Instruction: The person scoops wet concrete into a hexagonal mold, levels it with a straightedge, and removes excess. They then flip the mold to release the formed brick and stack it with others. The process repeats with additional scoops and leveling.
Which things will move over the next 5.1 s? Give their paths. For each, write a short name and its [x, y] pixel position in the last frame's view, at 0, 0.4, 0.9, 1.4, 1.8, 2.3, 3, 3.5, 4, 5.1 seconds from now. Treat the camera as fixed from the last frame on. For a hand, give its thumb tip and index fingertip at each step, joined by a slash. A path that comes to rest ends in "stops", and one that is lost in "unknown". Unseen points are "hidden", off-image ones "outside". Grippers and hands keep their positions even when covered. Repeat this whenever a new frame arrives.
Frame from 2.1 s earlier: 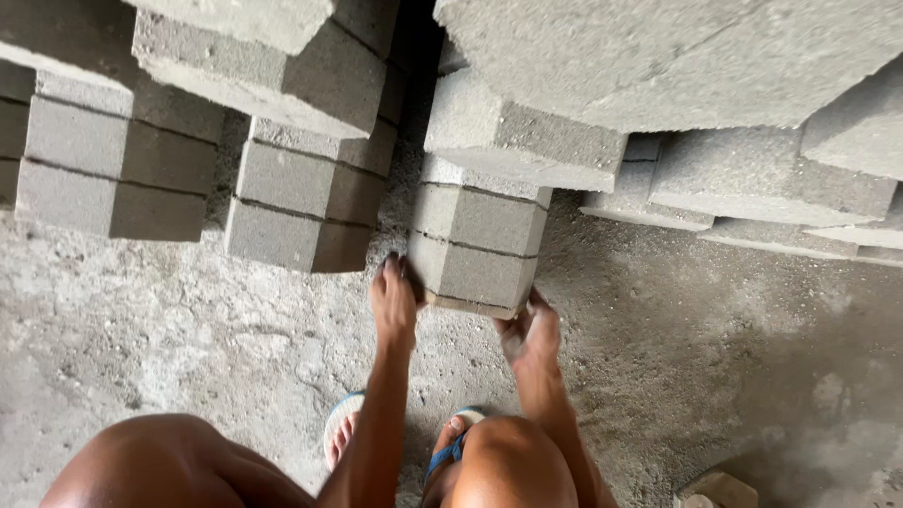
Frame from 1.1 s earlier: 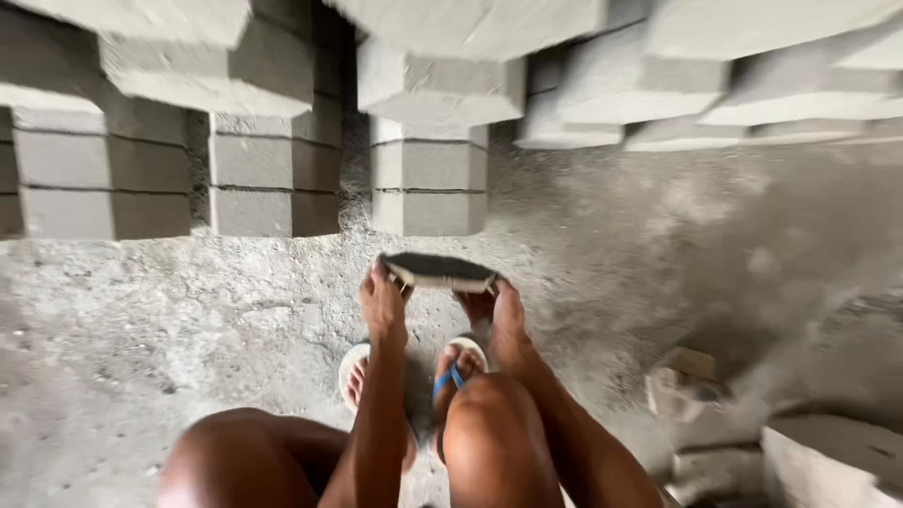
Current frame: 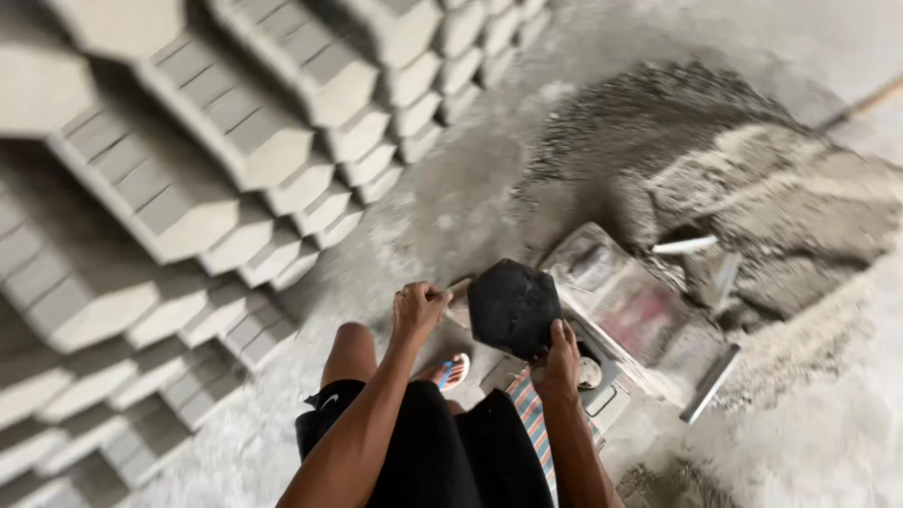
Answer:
black hexagonal base plate: [512, 308] [634, 274] [758, 270] [717, 326] [646, 328] [636, 322] stops
square steel mold with hexagonal cavity and handles: [581, 378] [581, 378] [581, 378] [581, 378] [581, 378] [581, 378] [570, 374] [578, 379] [638, 340] [630, 323]
metal scoop blade with folded edge: [684, 246] [684, 246] [684, 246] [684, 246] [684, 246] [684, 246] [684, 246] [684, 246] [684, 246] [657, 205]
metal scoop blade with folded edge: [724, 279] [724, 279] [724, 279] [724, 279] [724, 279] [724, 279] [724, 279] [724, 279] [724, 279] [768, 304]
left hand: [445, 300]/[445, 314] [627, 216]/[624, 223] [787, 200]/[763, 209] [752, 294]/[722, 290] [665, 319]/[654, 299] [639, 326]/[636, 302] [545, 336]/[542, 336] [560, 341]/[552, 340] [609, 296]/[608, 289] [657, 209]/[651, 210]
right hand: [560, 328]/[562, 325] [688, 298]/[685, 299] [834, 282]/[831, 289] [777, 341]/[772, 339] [685, 340]/[685, 338] [660, 338]/[669, 337] [622, 401]/[626, 400] [638, 399]/[625, 406] [708, 372]/[695, 371] [775, 306]/[773, 310]

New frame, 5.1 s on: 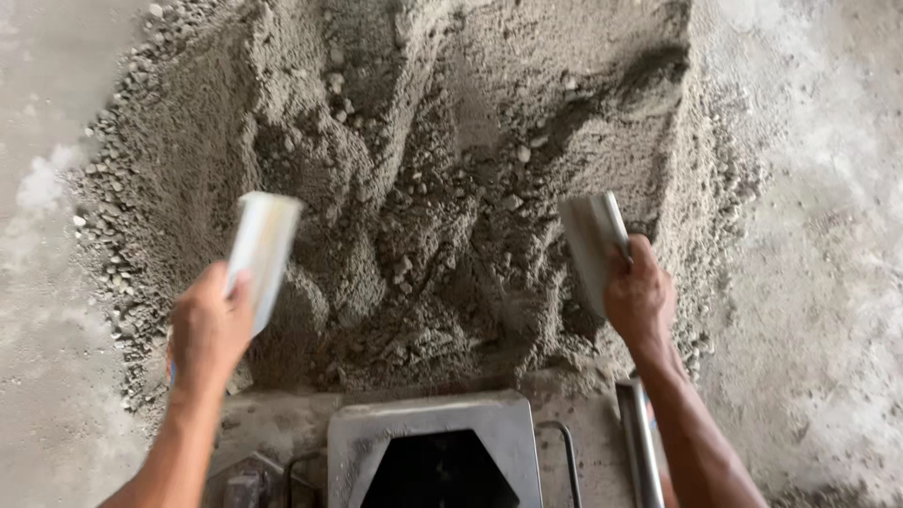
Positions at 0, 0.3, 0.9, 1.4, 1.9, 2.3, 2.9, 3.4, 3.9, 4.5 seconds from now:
metal scoop blade with folded edge: [261, 261] [326, 268] [353, 281] [333, 314] [354, 424] [389, 383] [377, 500] outside [321, 321] [372, 442]
metal scoop blade with folded edge: [598, 251] [523, 265] [478, 271] [520, 291] [508, 417] [425, 431] outside outside [434, 365] outside
left hand: [243, 288]/[242, 296] [332, 306]/[326, 319] [356, 320]/[359, 331] [338, 400]/[334, 384] outside/[332, 504] [388, 493]/[379, 459] outside outside [311, 396]/[310, 364] outside/[341, 501]
right hand: [610, 262]/[614, 270] [535, 291]/[537, 296] [471, 302]/[472, 304] [518, 349]/[505, 350] [549, 475]/[534, 485] outside/[450, 506] outside outside [451, 374]/[457, 365] outside

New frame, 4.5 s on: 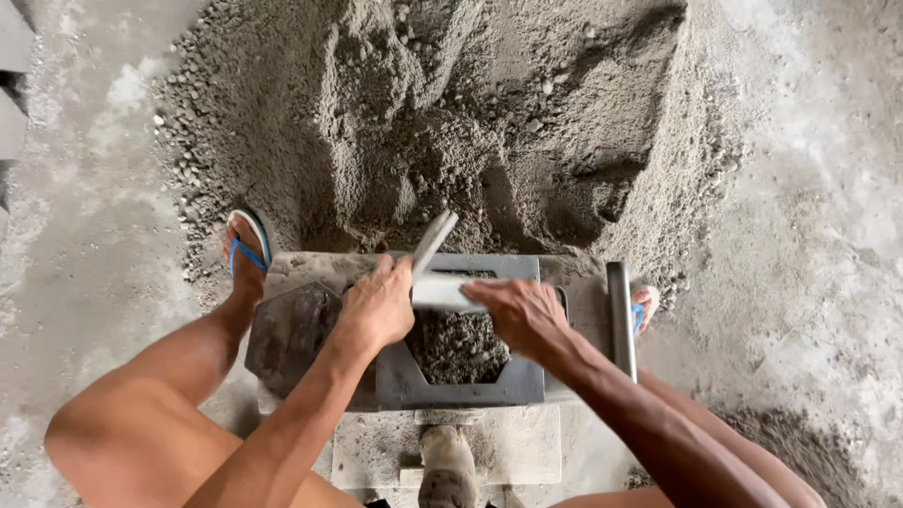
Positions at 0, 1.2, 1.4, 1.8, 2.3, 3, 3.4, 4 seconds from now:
metal scoop blade with folded edge: [430, 246] [396, 221] [420, 220] [465, 177] [458, 190] stops
metal scoop blade with folded edge: [451, 294] [614, 360] [607, 285] [500, 157] [517, 181] stops
wooden hexagonal tamper with handle: hidden [261, 465] [261, 465] [261, 465] [261, 465] [261, 465] [251, 478] [335, 311]
left hand: [401, 308]/[408, 276] [378, 252]/[379, 252] [399, 246]/[406, 237] [451, 204]/[438, 187] [356, 294]/[355, 295] [163, 440]/[153, 423] [221, 483]/[207, 480] [349, 349]/[326, 284]
right hand: [490, 302]/[467, 300] [621, 375]/[615, 378] [588, 292]/[595, 304] [503, 194]/[526, 172] [567, 327]/[568, 334] [56, 479]/[37, 466] [141, 501]/[144, 489] [456, 308]/[461, 291]

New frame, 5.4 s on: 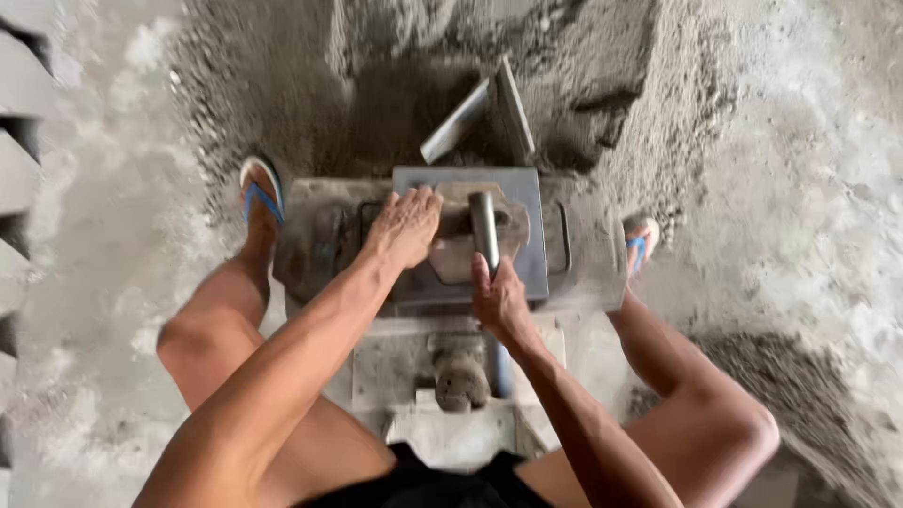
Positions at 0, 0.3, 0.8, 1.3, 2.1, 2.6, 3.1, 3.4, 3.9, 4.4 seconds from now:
wooden hexagonal tamper with handle: [476, 233] [472, 219] [468, 230] [467, 230] [485, 220] [476, 222] [227, 232] [105, 425] [207, 476] hidden
steel pipe: [491, 289] [605, 167] [570, 206] [523, 256] [574, 270] [552, 268] stops
left hand: [441, 249]/[436, 209] [442, 250]/[434, 216] [438, 257]/[429, 225] [443, 257]/[428, 226] [499, 255]/[485, 214] [494, 254]/[481, 215] [286, 248]/[246, 202] [167, 416]/[128, 397] [227, 412]/[186, 409] [432, 265]/[398, 231]
right hand: [479, 263]/[486, 287] [570, 182]/[547, 221] [552, 197]/[532, 221] [503, 258]/[504, 259] [591, 266]/[573, 270] [574, 262]/[585, 258] [277, 222]/[293, 196] [119, 423]/[140, 380] [148, 417]/[133, 385] [484, 226]/[525, 205]

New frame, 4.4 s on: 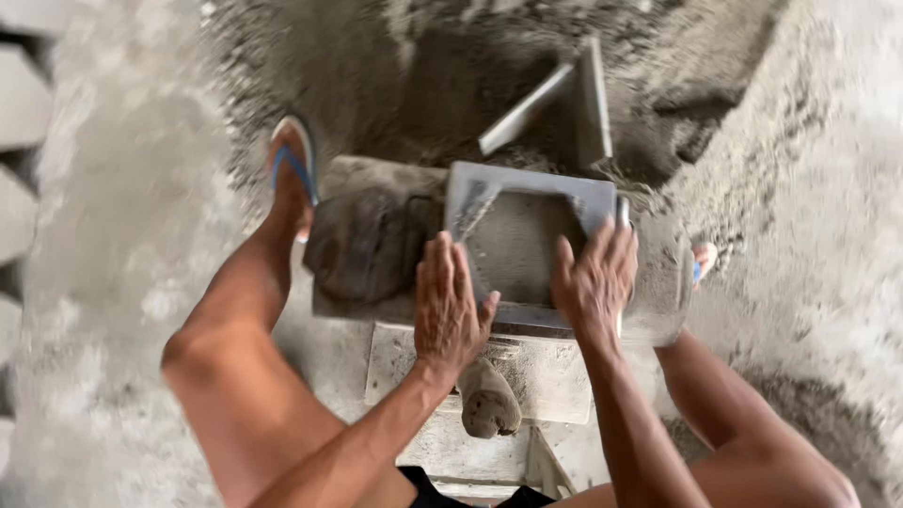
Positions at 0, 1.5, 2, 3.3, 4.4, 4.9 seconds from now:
flat rectangular metal straightedge: hidden outside outside [704, 250] [528, 238] [567, 148]
left hand: [496, 290]/[459, 245] outside outside [515, 240]/[521, 203] [433, 238]/[445, 199] [481, 232]/[481, 194]
right hand: [556, 243]/[605, 222] outside outside [677, 290]/[683, 285] [542, 251]/[555, 219] [586, 178]/[594, 167]

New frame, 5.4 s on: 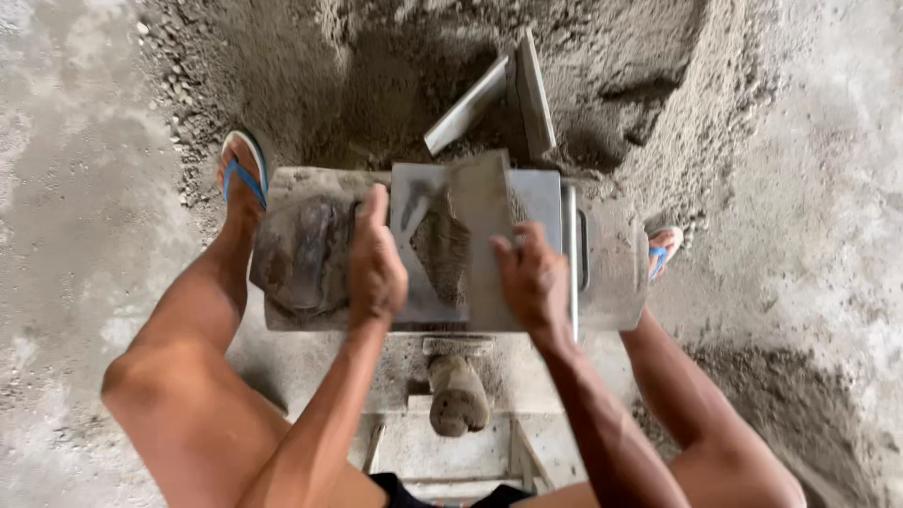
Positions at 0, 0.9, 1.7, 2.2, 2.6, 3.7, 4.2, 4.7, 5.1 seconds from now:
flat rectangular metal straightedge: [488, 240] [544, 213] [495, 248] [533, 256] outside hidden hidden hidden hidden
dark metal hexagonal press plate with handle: [309, 253] [309, 253] [309, 253] [309, 253] [309, 253] [309, 253] [256, 236] [453, 235] [487, 251]
left hand: [376, 239]/[379, 198] [458, 211]/[462, 177] [332, 230]/[347, 185] [401, 238]/[422, 193] [887, 445]/[873, 430] [346, 260]/[326, 248] [291, 253]/[259, 243] [452, 268]/[454, 226] [491, 276]/[493, 247]
right hand: [499, 248]/[514, 247] [561, 222]/[578, 225] [500, 262]/[507, 270] [545, 268]/[561, 271] outside [398, 265]/[384, 246] [281, 231]/[258, 224] [471, 266]/[465, 228] [508, 275]/[510, 245]

